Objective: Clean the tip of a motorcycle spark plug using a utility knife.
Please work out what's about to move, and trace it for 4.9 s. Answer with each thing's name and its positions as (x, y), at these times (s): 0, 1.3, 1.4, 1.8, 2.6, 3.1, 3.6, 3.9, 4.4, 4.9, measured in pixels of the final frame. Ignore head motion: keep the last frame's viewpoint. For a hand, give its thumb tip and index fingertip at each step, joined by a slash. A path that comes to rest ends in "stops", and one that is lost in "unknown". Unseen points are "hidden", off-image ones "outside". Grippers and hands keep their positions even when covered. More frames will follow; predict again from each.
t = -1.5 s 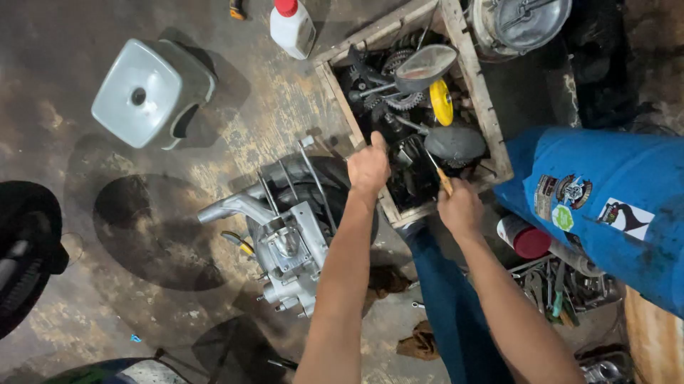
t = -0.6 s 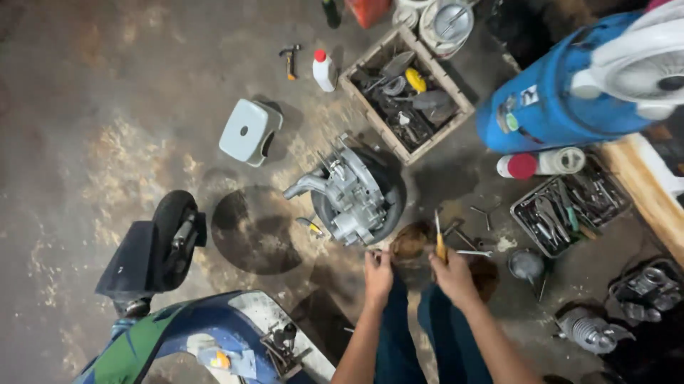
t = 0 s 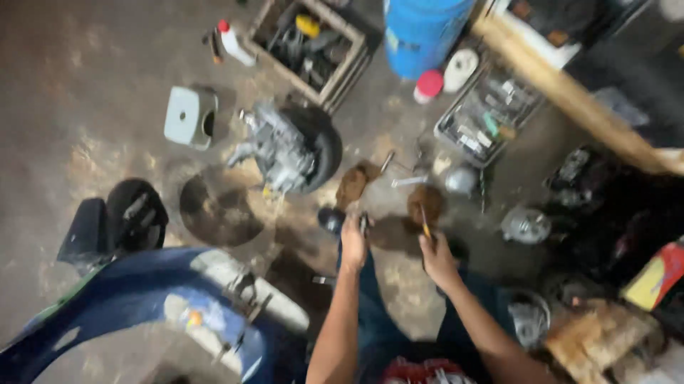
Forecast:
spark plug with white insulator: (363, 224) (369, 221) (368, 218) (358, 206) (351, 203) (350, 204) (378, 193) (408, 196) stops
orange-handled screwdriver: (425, 227) (463, 161) (462, 167) (504, 187) stops
silver combination wrench: (409, 181) (409, 181) (409, 181) (409, 181) (417, 246) (408, 225) (438, 225) hidden hidden hidden
T-shaped socket wrench: (393, 163) (393, 163) (393, 163) (393, 163) (393, 163) (393, 215) hidden hidden hidden hidden
left hand: (355, 214)/(366, 217) (360, 208)/(368, 204) (359, 206)/(366, 201) (349, 197)/(349, 187) (339, 195)/(343, 184) (339, 198)/(343, 187) (371, 186)/(374, 172) (401, 188)/(408, 178) (403, 187)/(409, 174) (400, 188)/(402, 178)
right hand: (421, 236)/(430, 236) (465, 156)/(464, 147) (464, 167)/(464, 156) (466, 181)/(467, 174) (387, 205)/(388, 201) (387, 185)/(388, 178) (438, 184)/(441, 182) (504, 161)/(511, 148) (498, 142)/(501, 135) (486, 151)/(491, 140)

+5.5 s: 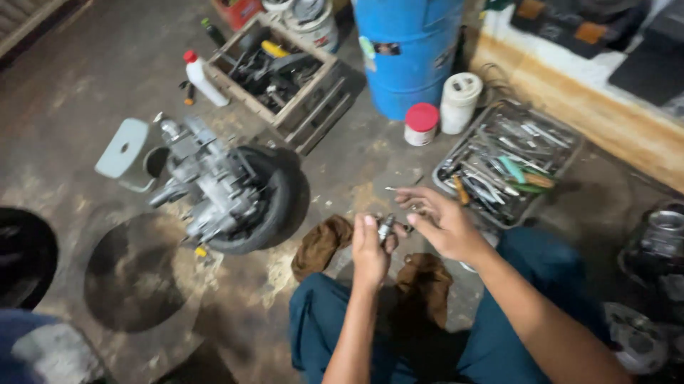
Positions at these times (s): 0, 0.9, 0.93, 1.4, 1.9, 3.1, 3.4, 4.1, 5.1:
spark plug with white insulator: (385, 228) (438, 227) (443, 221) (469, 198) (447, 204) (428, 217) (395, 228) (368, 224) (263, 266)
small dark metal part: (417, 210) (386, 229) (385, 230) hidden hidden hidden (428, 232) (398, 263) (301, 232)
left hand: (364, 219)/(377, 219) (379, 230)/(377, 223) (378, 227)/(375, 221) (379, 260)/(373, 262) (374, 262)/(371, 261) (431, 227)/(426, 210) (395, 228)/(396, 217) (371, 229)/(376, 223) (263, 274)/(272, 264)
right hand: (412, 220)/(401, 193) (436, 236)/(437, 216) (442, 230)/(443, 210) (477, 197)/(479, 192) (447, 202)/(450, 195) (437, 235)/(434, 212) (420, 244)/(415, 227) (396, 274)/(393, 262) (303, 245)/(299, 241)

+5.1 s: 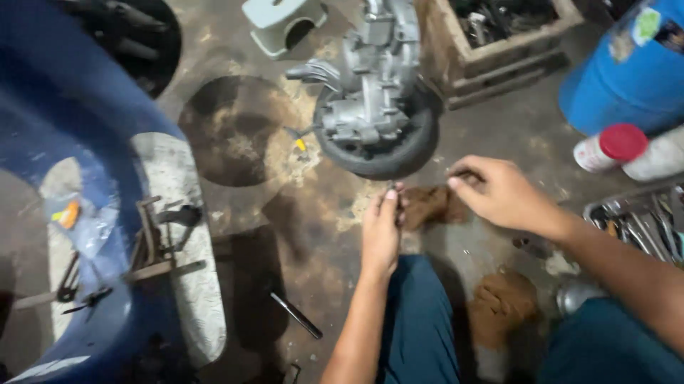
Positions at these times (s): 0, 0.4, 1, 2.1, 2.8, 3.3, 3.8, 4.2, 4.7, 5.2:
spark plug with white insulator: (393, 190) (331, 193) (324, 200) (394, 85) outside outside outside outside outside outside
yellow utility knife: (300, 143) (300, 143) (363, 164) (530, 25) outside outside outside outside outside outside
small dark metal part: (462, 175) (386, 194) hidden hidden hidden hidden hidden hidden hidden hidden
left hand: (392, 198)/(402, 192) (333, 198)/(340, 193) (325, 202)/(329, 195) (391, 93)/(390, 87) outside outside (533, 2)/outside outside outside outside
right hand: (457, 191)/(451, 183) (387, 207)/(383, 202) (363, 187)/(363, 176) (497, 53)/(505, 38) outside outside outside outside outside outside

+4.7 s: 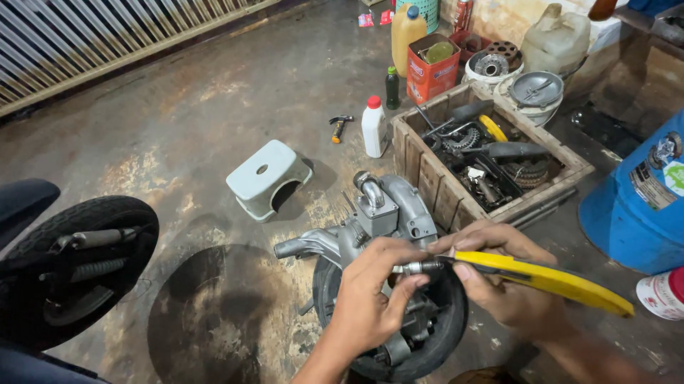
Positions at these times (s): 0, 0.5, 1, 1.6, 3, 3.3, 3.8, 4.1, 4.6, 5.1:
yellow utility knife: (540, 277) (543, 273) (538, 266) (539, 268) (539, 269) (538, 267) (537, 266) (541, 262) (538, 265) (543, 266)
right hand: (464, 271)/(466, 248) (457, 274)/(462, 256) (450, 272)/(457, 254) (448, 277)/(454, 259) (448, 277)/(463, 265) (448, 276)/(462, 260) stops

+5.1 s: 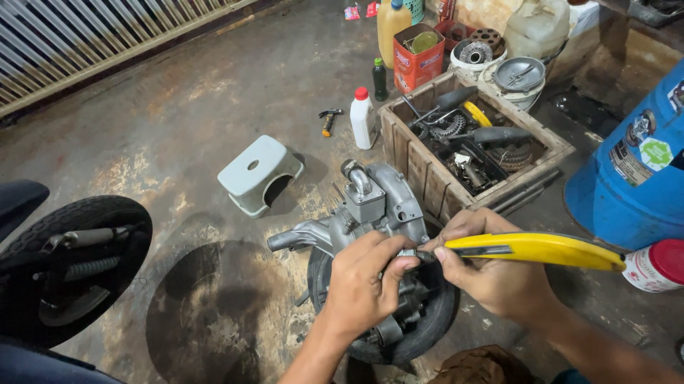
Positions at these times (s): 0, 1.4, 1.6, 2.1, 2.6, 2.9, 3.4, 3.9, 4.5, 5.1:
yellow utility knife: (532, 249) (525, 225) (524, 228) (521, 235) (519, 242) (521, 240) (523, 245) (523, 236) (526, 242) (527, 244)
right hand: (442, 260)/(456, 244) (444, 255)/(441, 245) (443, 255)/(441, 243) (440, 256)/(435, 249) (438, 262)/(435, 253) (439, 261)/(435, 251) (440, 263)/(440, 253) stops

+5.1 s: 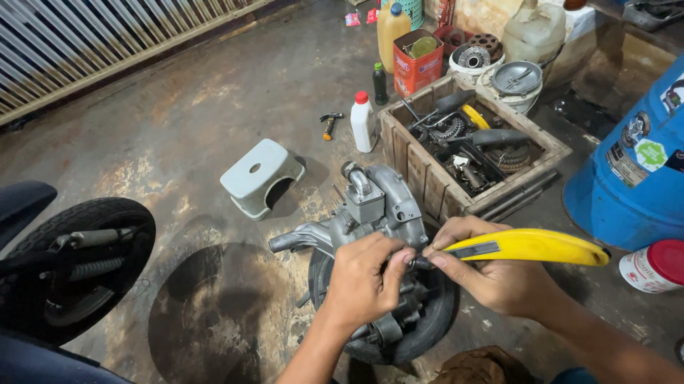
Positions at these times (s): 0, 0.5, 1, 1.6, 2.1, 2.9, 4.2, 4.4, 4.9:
yellow utility knife: (524, 245) (524, 233) (527, 241) (532, 249) (535, 237) (542, 238) (536, 244) (536, 241) (540, 247)
left hand: (405, 255)/(405, 254) (408, 256)/(408, 254) (412, 256)/(409, 252) (414, 255)/(410, 249) (418, 258)/(415, 247) stops

